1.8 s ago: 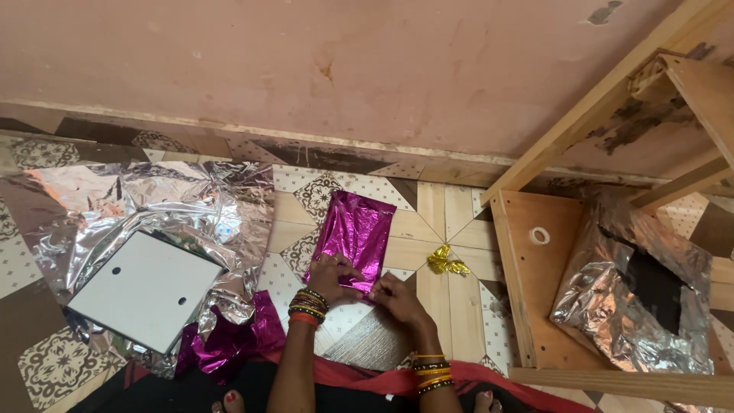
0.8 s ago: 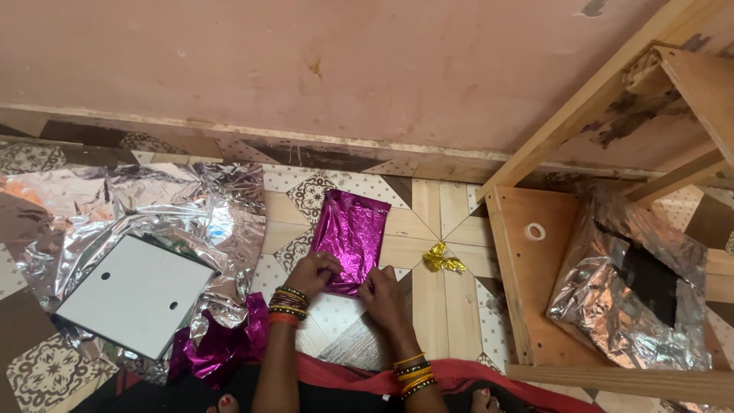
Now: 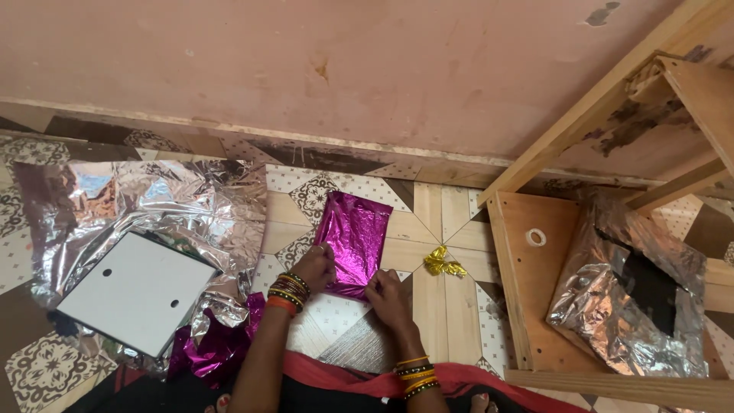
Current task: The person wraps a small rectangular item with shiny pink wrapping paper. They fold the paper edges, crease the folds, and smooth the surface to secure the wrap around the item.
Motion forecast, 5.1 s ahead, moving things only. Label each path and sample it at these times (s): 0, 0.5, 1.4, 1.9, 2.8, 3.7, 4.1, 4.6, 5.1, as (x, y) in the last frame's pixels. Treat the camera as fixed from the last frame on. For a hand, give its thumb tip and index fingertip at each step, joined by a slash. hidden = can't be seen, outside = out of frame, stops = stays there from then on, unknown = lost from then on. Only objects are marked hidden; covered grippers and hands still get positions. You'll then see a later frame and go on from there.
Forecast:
shiny pink wrapped package: (350, 244) (350, 243) (350, 244) (351, 245) (342, 245) (357, 283) stops
left hand: (332, 274)/(331, 273) (332, 274)/(331, 271) (321, 266)/(305, 262) (301, 255)/(293, 250) (320, 275)/(303, 260) (317, 251)/(307, 223) (316, 248)/(317, 231) (307, 247)/(308, 243) (301, 256)/(300, 244)
right hand: (369, 288)/(374, 289) (368, 288)/(374, 290) (368, 287)/(370, 289) (333, 285)/(338, 292) (323, 230)/(332, 202) (347, 250)/(341, 227) (341, 253)/(337, 231) (326, 260)/(324, 231) (331, 251)/(331, 245)

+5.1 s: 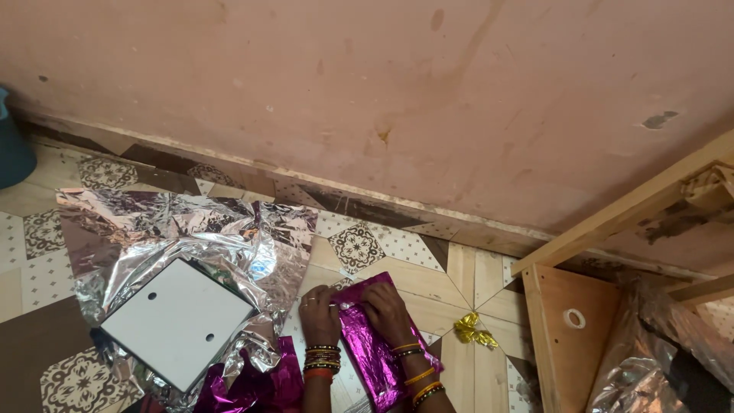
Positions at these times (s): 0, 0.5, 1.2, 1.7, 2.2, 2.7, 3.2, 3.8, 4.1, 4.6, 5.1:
left hand: (333, 304)/(334, 292) (351, 311)/(326, 280) (339, 297)/(345, 290) (342, 302)/(344, 301) (339, 312)/(331, 298) (338, 312)/(339, 307) (337, 312)/(340, 310) (348, 308)/(341, 311) (347, 308)/(346, 302) (351, 310)/(337, 288) (342, 296)/(344, 274)
right hand: (364, 304)/(365, 298) (359, 303)/(360, 298) (360, 300)/(363, 285) (351, 302)/(344, 292) (349, 301)/(348, 296) (350, 303)/(352, 300) (357, 314)/(351, 304) (356, 319)/(353, 300) (357, 317)/(354, 300) (382, 291)/(376, 281) (371, 288)/(369, 278)

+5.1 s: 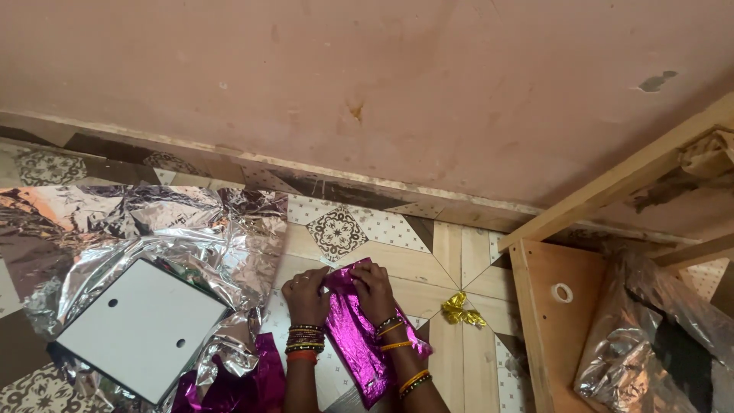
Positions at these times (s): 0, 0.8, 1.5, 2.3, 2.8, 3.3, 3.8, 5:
left hand: (325, 292)/(326, 268) (331, 292)/(331, 277) (334, 297)/(332, 281) (335, 298)/(330, 288) (317, 293)/(309, 274) (325, 294)/(311, 279) (311, 290)/(301, 280) (322, 296)/(318, 285)
right hand: (355, 281)/(352, 271) (342, 302)/(345, 284) (383, 281)/(390, 271) (386, 279)/(387, 272) (343, 296)/(344, 279) (331, 286)/(326, 279) (322, 280)/(317, 274) (321, 280)/(319, 277)

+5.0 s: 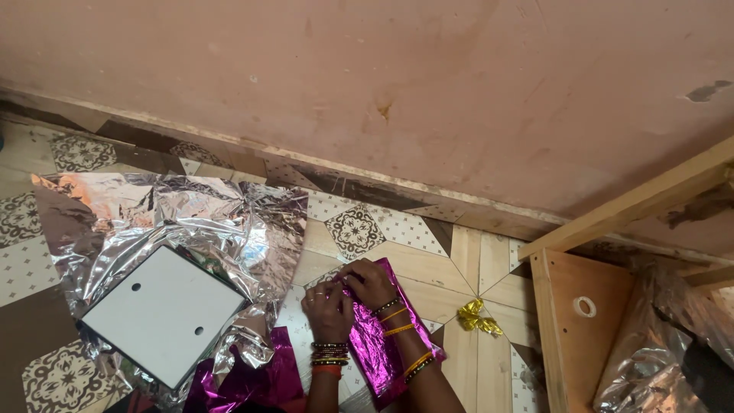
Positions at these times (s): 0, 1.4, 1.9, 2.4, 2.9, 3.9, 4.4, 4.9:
left hand: (344, 294)/(341, 283) (338, 296)/(329, 285) (344, 290)/(327, 278) (346, 294)/(344, 289) (348, 298)/(354, 299) (358, 300)/(352, 300) stops
right hand: (345, 278)/(343, 275) (355, 302)/(352, 298) (357, 304)/(354, 301) (367, 309)/(362, 300) (377, 310)/(372, 299) (374, 299)/(378, 296) (368, 300)/(371, 296) (362, 303)/(365, 297)

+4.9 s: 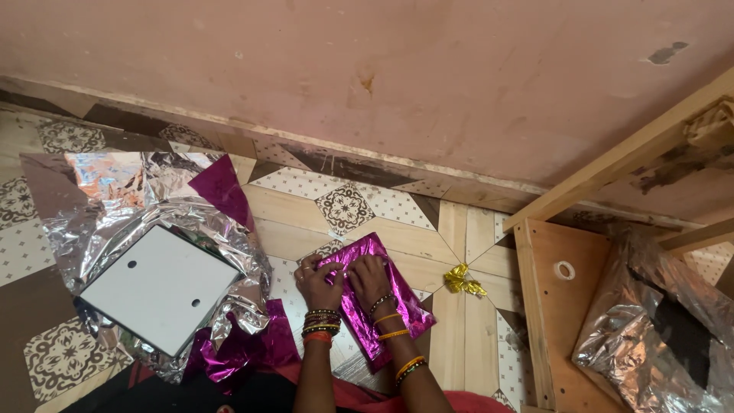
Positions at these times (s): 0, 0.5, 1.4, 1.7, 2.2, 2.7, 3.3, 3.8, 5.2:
shiny pink wrapped package: (374, 301) (374, 300) (375, 299) (372, 299) (372, 298) (368, 297) (346, 284) (337, 283) (335, 284)
left hand: (343, 274)/(341, 269) (341, 274)/(341, 268) (345, 269)/(339, 267) (343, 272)/(353, 259) (351, 272)/(367, 262) (376, 260)/(369, 247) (363, 259)/(369, 248) (373, 266)/(362, 251) (362, 257)/(360, 253)
right hand: (350, 273)/(352, 267) (351, 276)/(350, 270) (386, 256)/(380, 252) (388, 252)/(392, 246) (388, 256)/(393, 249) (385, 258)/(390, 254) (378, 262)/(385, 259) (388, 263)/(391, 260) (372, 256)/(373, 255)

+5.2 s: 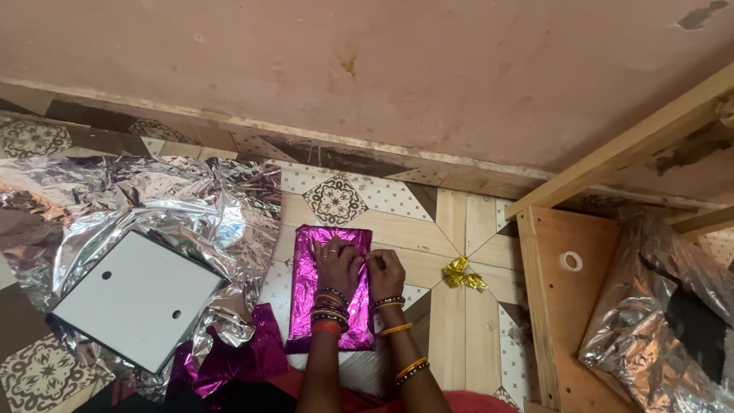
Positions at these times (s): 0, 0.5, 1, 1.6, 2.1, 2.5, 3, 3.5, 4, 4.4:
right hand: (370, 257)/(371, 256) (374, 255)/(374, 251) (366, 253)/(368, 252) (375, 248)/(377, 249) (370, 246)/(373, 250) (395, 254)/(402, 249) (363, 268)/(361, 258) (358, 276)/(352, 255) (349, 285)/(341, 267) (375, 277)/(362, 269)

